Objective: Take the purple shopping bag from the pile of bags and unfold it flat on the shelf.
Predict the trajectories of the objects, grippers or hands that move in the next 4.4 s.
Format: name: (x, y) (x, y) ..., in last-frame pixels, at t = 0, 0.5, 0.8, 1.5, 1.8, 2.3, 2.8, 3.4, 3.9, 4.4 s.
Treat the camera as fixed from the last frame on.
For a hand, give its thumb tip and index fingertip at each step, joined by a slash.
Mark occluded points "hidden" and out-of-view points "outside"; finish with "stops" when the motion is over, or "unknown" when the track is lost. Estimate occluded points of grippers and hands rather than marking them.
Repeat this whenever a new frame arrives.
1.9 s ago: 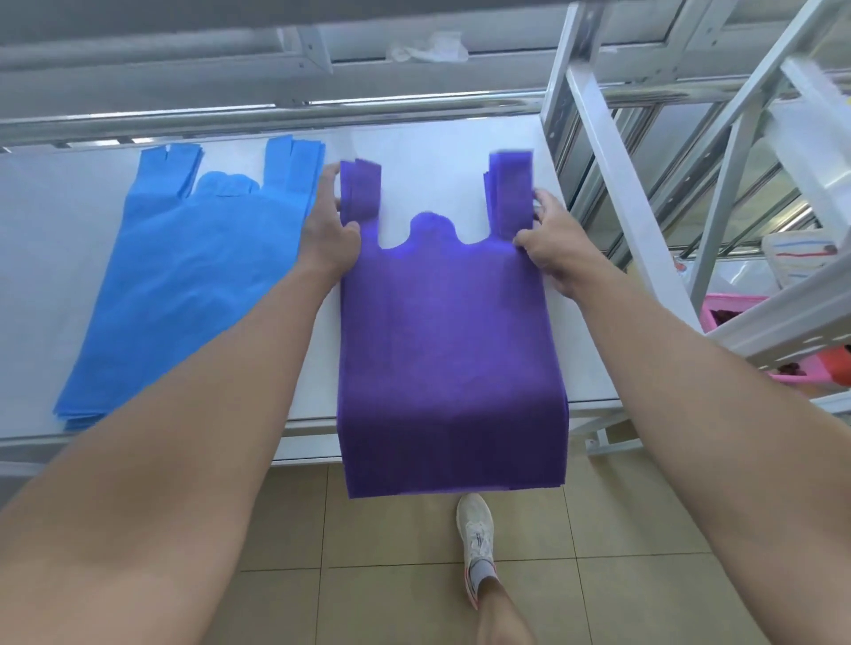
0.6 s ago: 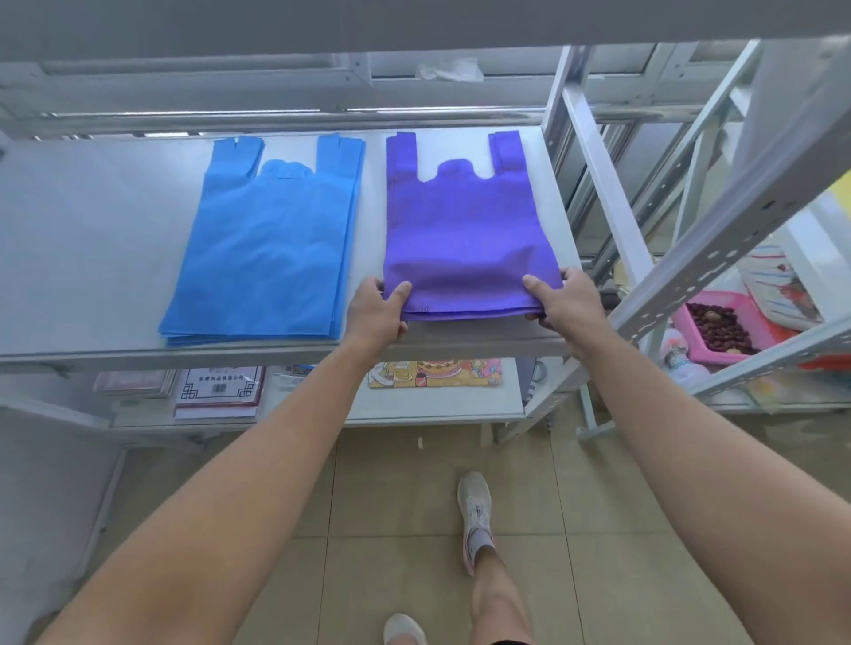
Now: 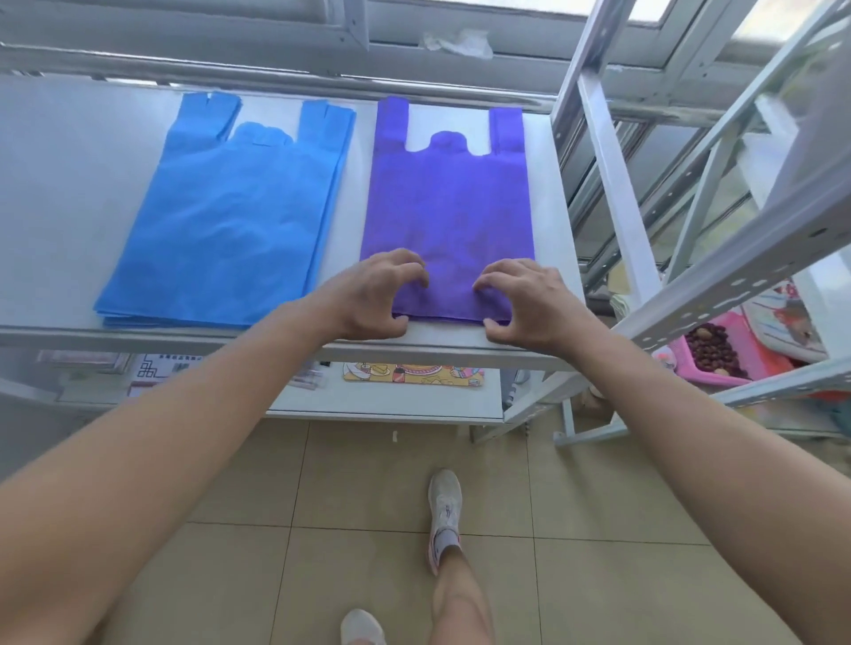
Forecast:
left hand: (402, 318)/(422, 294) (413, 277)/(427, 276) (421, 281)/(423, 277) (410, 293)/(424, 282) (408, 300)/(423, 289) (392, 298)/(415, 283) (478, 308)/(476, 292) (348, 293)/(351, 239) (377, 277)/(378, 290) (376, 279)/(368, 265)
right hand: (489, 324)/(481, 296) (509, 310)/(487, 289) (514, 272)/(502, 273) (544, 300)/(534, 288) (547, 313)/(528, 297) (556, 314)/(513, 273) (524, 322)/(520, 292) (547, 298)/(528, 275) (530, 293)/(538, 291) (523, 300)/(533, 295)

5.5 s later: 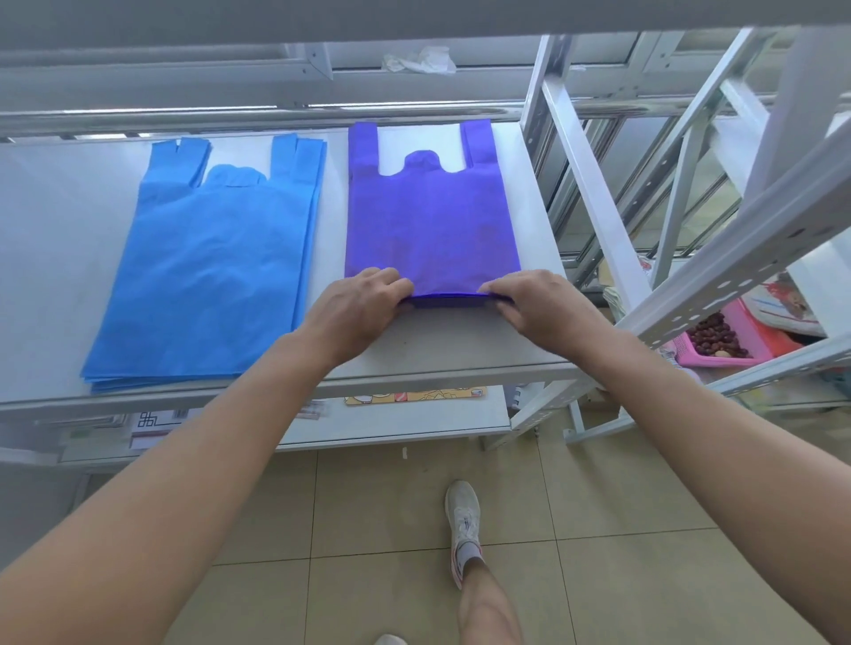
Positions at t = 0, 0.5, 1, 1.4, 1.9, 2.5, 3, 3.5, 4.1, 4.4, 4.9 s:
stack of purple shopping bags: (429, 226) (429, 262) (427, 265) (424, 262) (425, 262) (427, 259) (431, 273) stops
left hand: (404, 296)/(399, 297) (397, 331)/(399, 332) (356, 350)/(379, 329) (351, 356)/(376, 325) (373, 342)/(360, 321) (372, 301)/(358, 315) (367, 253)/(356, 265) (377, 163)/(392, 168) (346, 125)/(350, 151) (372, 131)/(378, 158) (341, 221)/(337, 215)
right hand: (495, 299)/(484, 296) (511, 322)/(496, 320) (529, 353)/(510, 344) (539, 336)/(512, 333) (505, 310)/(531, 291) (499, 290)/(530, 300) (490, 244)/(523, 232) (460, 164)/(457, 168) (465, 134)/(461, 151) (462, 133)/(459, 160) (492, 216)/(498, 220)

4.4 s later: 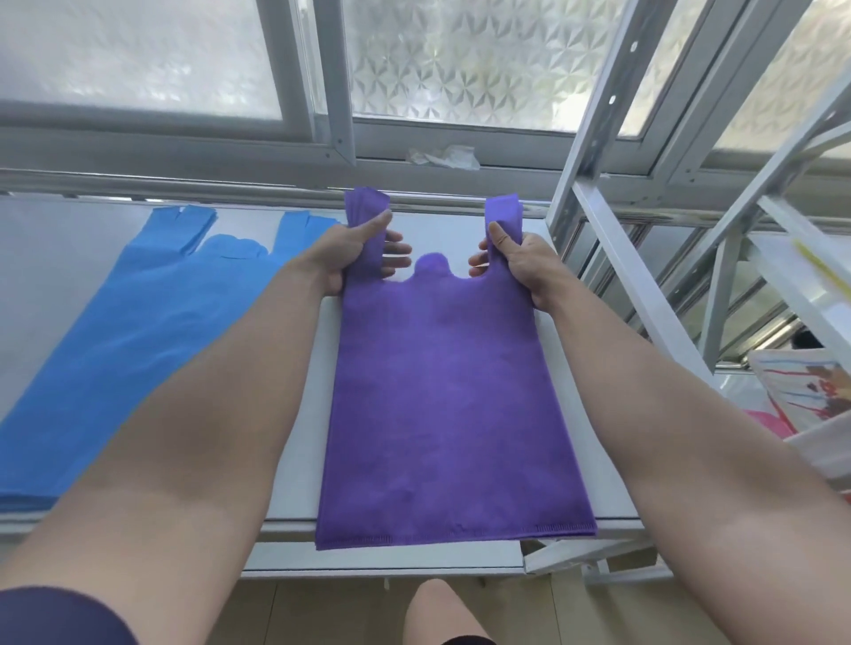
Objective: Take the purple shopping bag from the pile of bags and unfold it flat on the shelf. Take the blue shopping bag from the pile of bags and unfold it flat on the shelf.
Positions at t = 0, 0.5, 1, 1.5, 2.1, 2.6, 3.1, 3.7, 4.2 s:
stack of purple shopping bags: (445, 383) (446, 379) (448, 377) (467, 353) stops
stack of blue shopping bags: (153, 340) (153, 340) (153, 340) (153, 340) (153, 340) (153, 340) (153, 340) (100, 411) (206, 423)
left hand: (390, 213)/(393, 241) (342, 305)/(338, 298) (334, 383)/(343, 387) (364, 356)/(364, 368) (289, 450)/(265, 393) outside (30, 438)/outside outside (141, 301)/(118, 286)
right hand: (489, 224)/(482, 251) (521, 314)/(528, 319) (555, 422)/(546, 417) (569, 402)/(567, 402) (503, 419)/(527, 332) (182, 538)/(242, 436) (187, 428)/(269, 406) (158, 508)/(206, 514) (258, 309)/(311, 315)

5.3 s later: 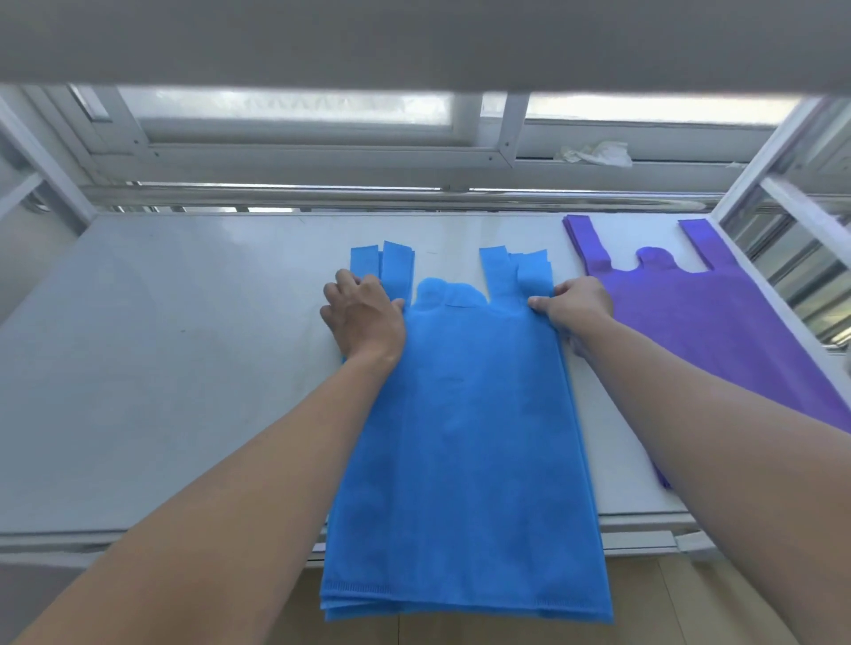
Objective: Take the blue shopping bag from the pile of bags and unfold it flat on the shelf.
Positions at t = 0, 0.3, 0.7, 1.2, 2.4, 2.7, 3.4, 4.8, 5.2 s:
left hand: (395, 295)/(373, 292) (394, 299)/(385, 288) (411, 283)/(410, 272) (429, 312)/(376, 293) (402, 317)/(363, 260) (359, 323)/(347, 310) (353, 307)/(355, 330) (385, 281)/(393, 271) (407, 311)/(382, 299)
right hand: (530, 299)/(546, 303) (540, 292)/(554, 293) (555, 291)/(563, 292) (544, 313)/(556, 299) (540, 307)/(553, 305) (541, 315)/(562, 294) (489, 293)/(507, 274) (552, 275)/(558, 271) (547, 313)/(581, 338)

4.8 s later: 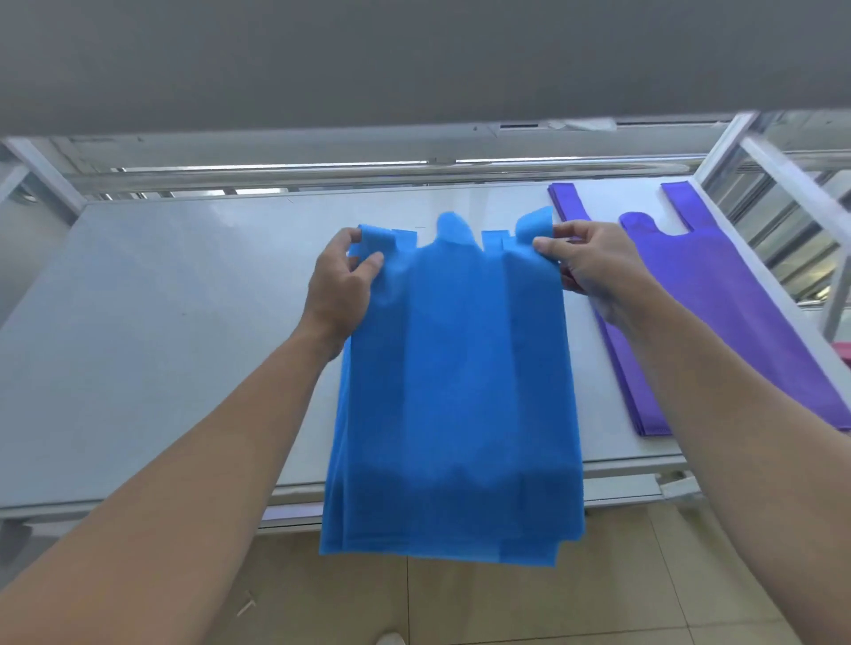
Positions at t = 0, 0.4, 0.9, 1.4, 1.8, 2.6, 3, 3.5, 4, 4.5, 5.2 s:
stack of blue shopping bags: (457, 379) (454, 395) (452, 390) (452, 396) (452, 379) (453, 390) (455, 389) (449, 383) (430, 375) (459, 362) (462, 326)
left hand: (375, 257)/(382, 247) (399, 286)/(373, 275) (384, 269)/(381, 269) (395, 292)/(366, 283) (375, 261)/(385, 259) (372, 278)/(387, 268) (375, 272)/(399, 265) (377, 205)/(382, 228) (358, 217)/(373, 238) (369, 425)/(381, 428) (394, 415)/(403, 403)
right hand: (535, 244)/(541, 239) (532, 281)/(565, 303) (527, 272)/(546, 268) (497, 284)/(522, 285) (507, 258)/(496, 244) (511, 255)/(478, 242) (520, 245)/(488, 236) (504, 193)/(510, 237) (529, 385)/(522, 392) (532, 365)/(526, 382) (558, 402)/(573, 358)

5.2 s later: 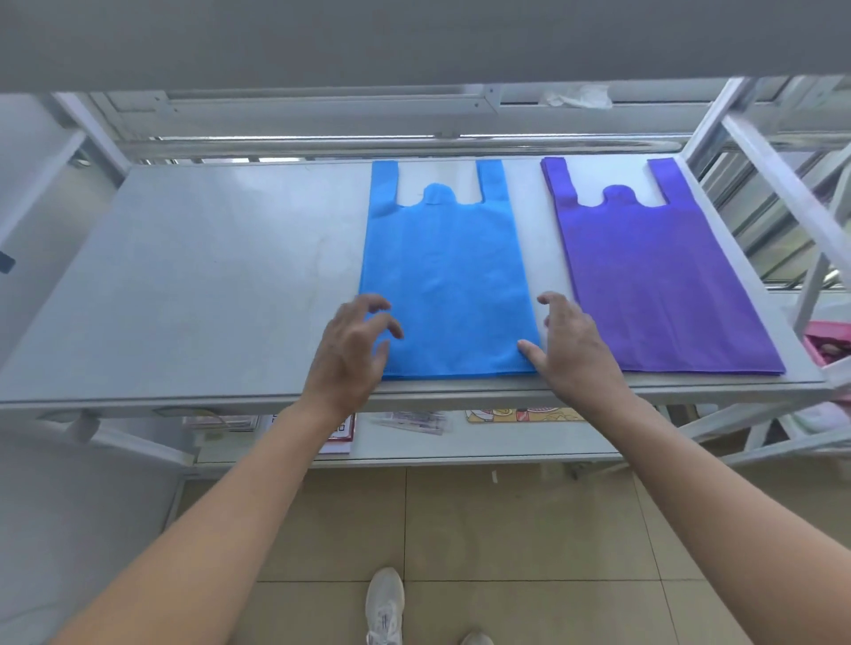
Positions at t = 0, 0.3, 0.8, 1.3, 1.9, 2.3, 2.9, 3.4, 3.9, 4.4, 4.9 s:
left hand: (386, 344)/(394, 334) (382, 367)/(414, 340) (419, 335)/(406, 341) (400, 337)/(410, 328) (392, 349)/(391, 341) (389, 341)/(387, 337) (348, 350)/(373, 335) (402, 366)/(384, 341) (389, 340)/(414, 328) (420, 322)/(394, 327) (358, 346)/(369, 333)
right hand: (524, 340)/(540, 304) (501, 375)/(492, 348) (503, 349)/(489, 335) (511, 339)/(498, 330) (509, 364)/(504, 336) (514, 364)/(512, 342) (530, 364)/(520, 355) (532, 370)/(511, 350) (506, 373)/(504, 343) (526, 336)/(507, 331) (538, 332)/(516, 318)

